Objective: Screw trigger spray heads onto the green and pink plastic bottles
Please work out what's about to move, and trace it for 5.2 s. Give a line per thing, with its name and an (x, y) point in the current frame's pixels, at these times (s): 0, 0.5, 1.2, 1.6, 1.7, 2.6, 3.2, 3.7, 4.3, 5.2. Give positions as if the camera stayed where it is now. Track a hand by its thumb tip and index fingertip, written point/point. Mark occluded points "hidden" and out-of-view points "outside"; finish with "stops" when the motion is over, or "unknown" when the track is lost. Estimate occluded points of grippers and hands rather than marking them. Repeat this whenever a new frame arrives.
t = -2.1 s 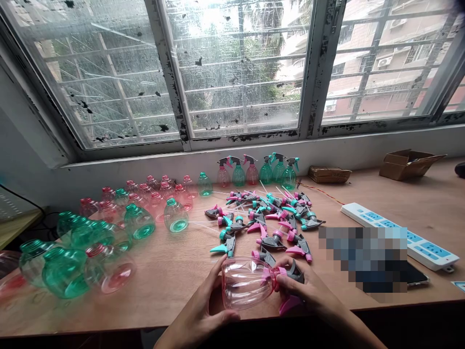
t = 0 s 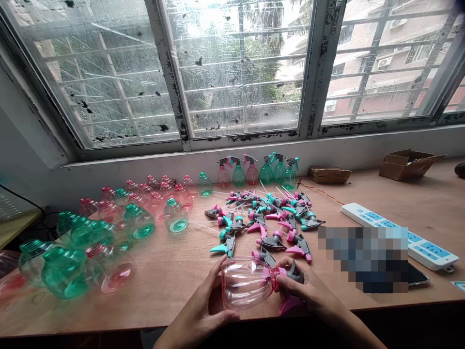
left hand: (235, 316)/(228, 258) (235, 317)/(229, 258) (235, 318)/(227, 256) (235, 311)/(226, 255) (234, 309)/(226, 255) (234, 308)/(227, 255) (232, 302)/(226, 254) (237, 316)/(223, 252) (233, 312)/(229, 256) (234, 323)/(225, 258)

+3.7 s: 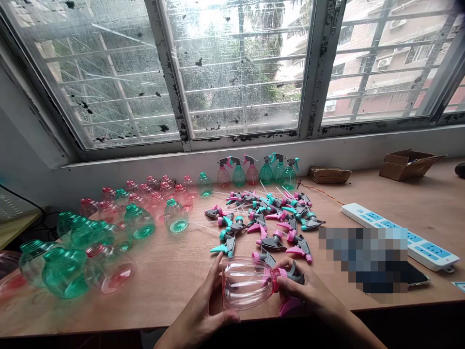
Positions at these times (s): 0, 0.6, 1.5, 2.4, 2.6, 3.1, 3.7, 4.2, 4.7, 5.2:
left hand: (237, 316)/(223, 252) (234, 313)/(229, 256) (234, 324)/(225, 258) (232, 308)/(227, 256) (231, 304)/(226, 254) (233, 301)/(233, 258) (234, 315)/(225, 254) (236, 320)/(224, 254) (232, 312)/(224, 254) (235, 315)/(224, 255)

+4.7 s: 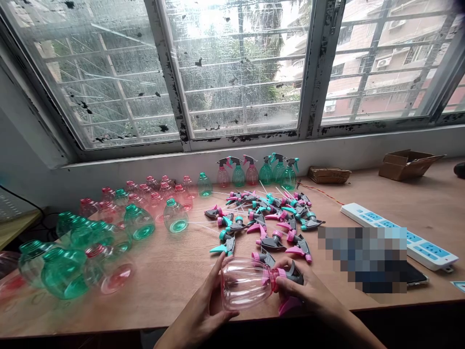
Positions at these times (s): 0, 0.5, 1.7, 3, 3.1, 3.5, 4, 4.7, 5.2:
right hand: (276, 278)/(275, 273) (276, 278)/(275, 274) (276, 275)/(277, 286) (275, 282)/(275, 281) (275, 281)/(275, 283) (275, 280)/(273, 273) (275, 277)/(274, 275) (274, 277)/(274, 281) (275, 276)/(273, 281)

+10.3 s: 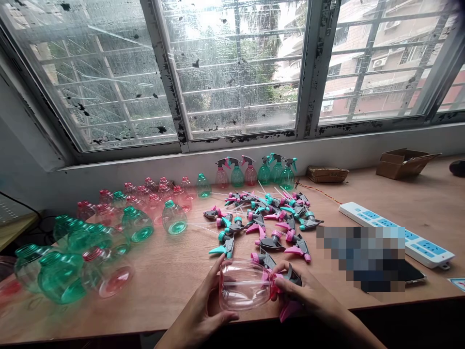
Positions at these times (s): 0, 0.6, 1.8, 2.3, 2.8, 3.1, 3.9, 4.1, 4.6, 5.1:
right hand: (275, 278)/(273, 282) (275, 278)/(273, 282) (276, 273)/(279, 287) (272, 291)/(275, 282) (273, 300)/(271, 279) (271, 296)/(273, 280) stops

